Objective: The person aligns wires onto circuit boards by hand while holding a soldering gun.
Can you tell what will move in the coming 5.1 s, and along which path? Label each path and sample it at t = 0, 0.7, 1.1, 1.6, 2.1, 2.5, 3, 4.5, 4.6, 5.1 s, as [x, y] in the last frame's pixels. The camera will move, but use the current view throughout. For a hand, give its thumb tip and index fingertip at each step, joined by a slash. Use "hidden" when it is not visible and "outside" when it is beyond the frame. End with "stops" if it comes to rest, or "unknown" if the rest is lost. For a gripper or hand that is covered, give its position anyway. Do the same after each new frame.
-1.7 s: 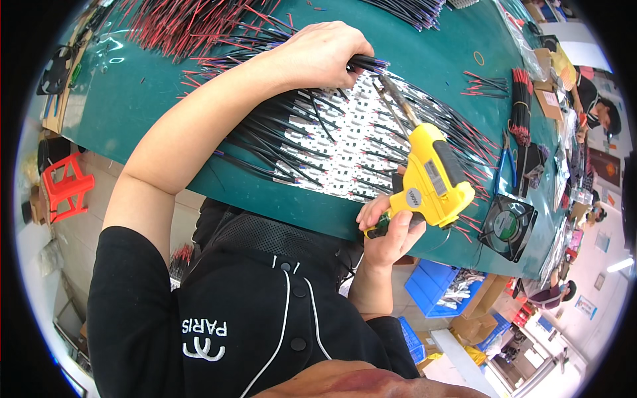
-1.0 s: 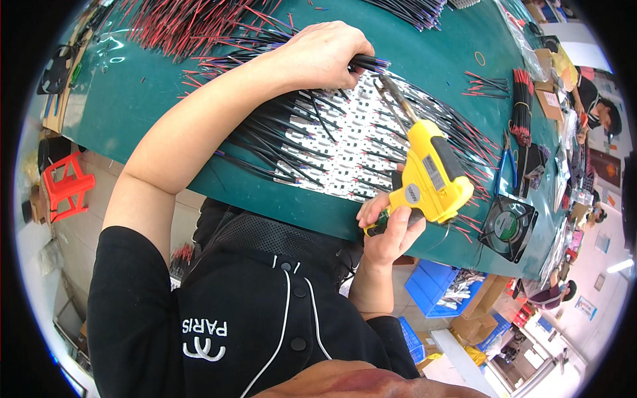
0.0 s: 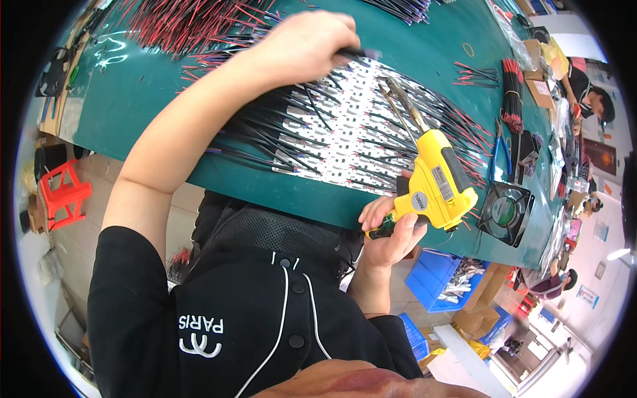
yellow soldering gun: [434, 179] [419, 151] [413, 147] [417, 150] [433, 165] [445, 198] [436, 192] [407, 166] [406, 165] [414, 174]
bundle of black wires: [346, 51] [342, 49] [343, 50] [348, 61] [344, 45] [337, 27] [338, 50] [354, 58] stops
left hand: [338, 52]/[347, 40] [340, 59]/[340, 44] [343, 60]/[339, 47] [340, 70]/[341, 55] [347, 61]/[344, 45] [337, 41]/[344, 20] [348, 57]/[355, 45] [347, 76]/[338, 59] [344, 73]/[337, 61] [341, 76]/[340, 63]
right hand: [418, 212]/[407, 172] [402, 186]/[395, 154] [391, 182]/[389, 168] [395, 183]/[390, 168] [410, 198]/[402, 158] [425, 228]/[414, 183] [411, 223]/[408, 179] [388, 202]/[378, 182] [386, 201]/[377, 181] [395, 210]/[391, 174]

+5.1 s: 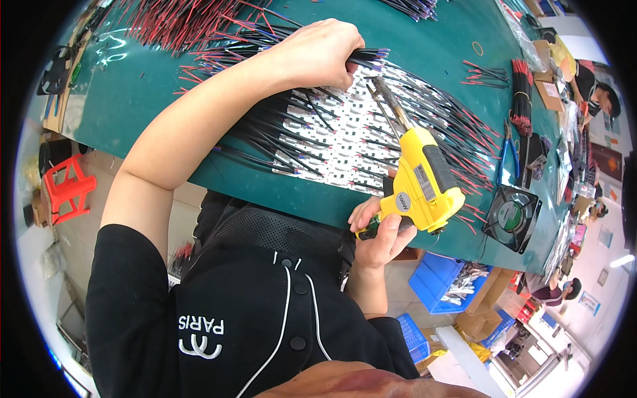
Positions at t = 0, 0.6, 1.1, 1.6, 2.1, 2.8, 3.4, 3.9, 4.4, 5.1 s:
yellow soldering gun: [419, 176] [410, 174] [410, 176] [409, 178] [406, 176] [415, 180] [405, 172] [403, 169] [434, 199] [414, 197]
left hand: [344, 73]/[343, 60] [348, 71]/[348, 56] [344, 73]/[351, 56] [344, 73]/[353, 54] [344, 74]/[351, 56] [345, 71]/[346, 58] [345, 73]/[346, 57] [345, 73]/[343, 55] [347, 72]/[345, 58] [353, 66]/[359, 49]
right hand: [398, 214]/[396, 175] [389, 211]/[382, 188] [390, 212]/[387, 181] [387, 213]/[384, 187] [385, 212]/[380, 189] [392, 216]/[387, 189] [382, 209]/[380, 186] [383, 206]/[380, 185] [401, 232]/[410, 183] [387, 225]/[392, 198]

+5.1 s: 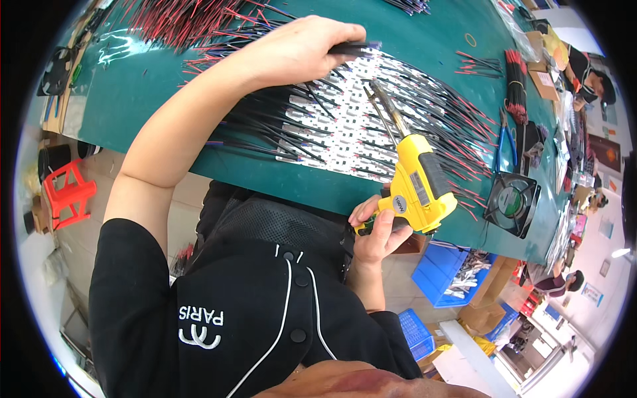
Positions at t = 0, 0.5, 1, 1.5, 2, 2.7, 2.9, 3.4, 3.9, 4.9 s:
yellow soldering gun: [415, 181] [405, 177] [398, 174] [397, 172] [405, 183] [399, 179] [404, 183] [419, 195] [419, 194] [394, 172]
left hand: [350, 57]/[356, 41] [337, 78]/[334, 64] [336, 80]/[332, 65] [337, 78]/[332, 65] [336, 77]/[331, 65] [335, 76]/[331, 65] [335, 76]/[331, 65] [336, 77]/[334, 66] outside [338, 73]/[335, 60]
right hand: [389, 209]/[393, 184] [378, 207]/[383, 188] [368, 205]/[384, 184] [373, 200]/[377, 185] [379, 213]/[402, 182] [366, 208]/[389, 181] unknown

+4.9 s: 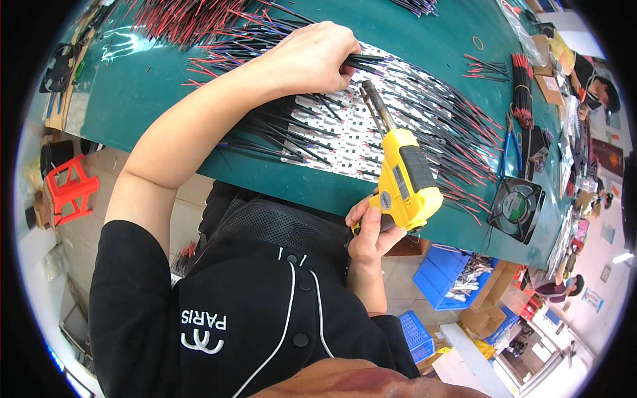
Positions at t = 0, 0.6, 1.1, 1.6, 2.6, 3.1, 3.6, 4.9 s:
yellow soldering gun: [400, 176] [400, 177] [408, 183] [427, 208] [420, 207] [409, 196] [401, 192] [404, 201]
bundle of black wires: [354, 62] [355, 63] [355, 63] [351, 68] [343, 78] [349, 75] [353, 79] [355, 75]
left hand: [346, 74]/[343, 61] [344, 75]/[339, 65] [345, 75]/[340, 65] [355, 3]/outside [343, 87]/[347, 70] [344, 90]/[342, 72] [341, 92]/[347, 69] [344, 90]/[346, 74]
right hand: [371, 205]/[377, 187] [374, 207]/[384, 180] [379, 210]/[394, 180] [397, 234]/[405, 193] [391, 233]/[399, 198] [381, 225]/[387, 203] [376, 220]/[381, 202] [379, 230]/[383, 209]

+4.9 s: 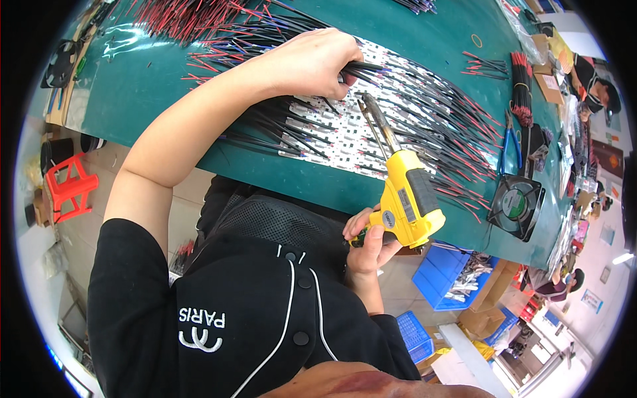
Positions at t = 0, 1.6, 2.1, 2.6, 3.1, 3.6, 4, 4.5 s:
yellow soldering gun: [403, 196] [424, 213] [409, 210] [400, 203] [402, 202] [406, 210] [399, 207] [404, 209]
bundle of black wires: [353, 70] [334, 50] [341, 87] [348, 84] [348, 85] [347, 83] [347, 85] [348, 88]
left hand: [342, 85]/[345, 69] [346, 52]/[347, 41] [340, 98]/[339, 80] [334, 103]/[336, 87] [337, 100]/[337, 83] [339, 94]/[341, 79] [337, 99]/[339, 83] [338, 103]/[339, 84]
right hand: [378, 225]/[382, 204] [396, 238]/[401, 200] [381, 236]/[389, 202] [374, 231]/[376, 211] [376, 230]/[384, 201] [380, 240]/[385, 211] [373, 235]/[375, 213] [375, 235]/[383, 202]

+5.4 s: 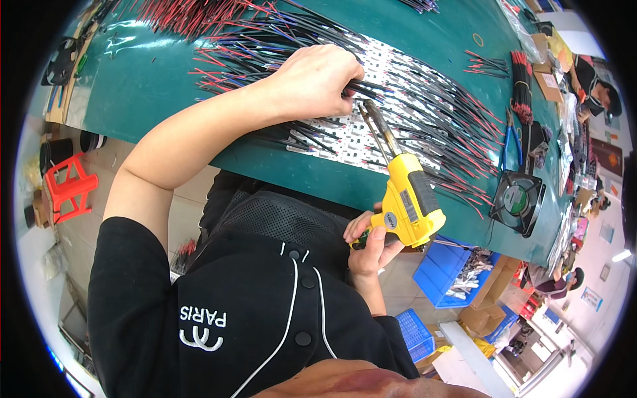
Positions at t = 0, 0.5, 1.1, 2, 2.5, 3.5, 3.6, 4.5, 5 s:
yellow soldering gun: [405, 198] [423, 211] [427, 220] [406, 217] [401, 212] [407, 222] [403, 221] [411, 225] [414, 229]
bundle of black wires: [355, 86] [351, 79] [345, 89] [350, 88] [351, 89] [350, 89] [350, 91] [352, 96] [338, 14]
left hand: [346, 98]/[349, 78] [344, 95]/[344, 78] [352, 99]/[364, 83] [339, 110]/[339, 92] [338, 112]/[339, 93] [337, 110]/[342, 91] [337, 110]/[341, 92] [334, 115]/[346, 88] [346, 23]/[340, 20]
right hand: [378, 225]/[383, 199] [396, 237]/[400, 199] [399, 247]/[403, 207] [378, 245]/[380, 220] [375, 241]/[377, 217] [381, 252]/[383, 221] [379, 251]/[380, 224] [386, 256]/[390, 212] [388, 258]/[394, 216]

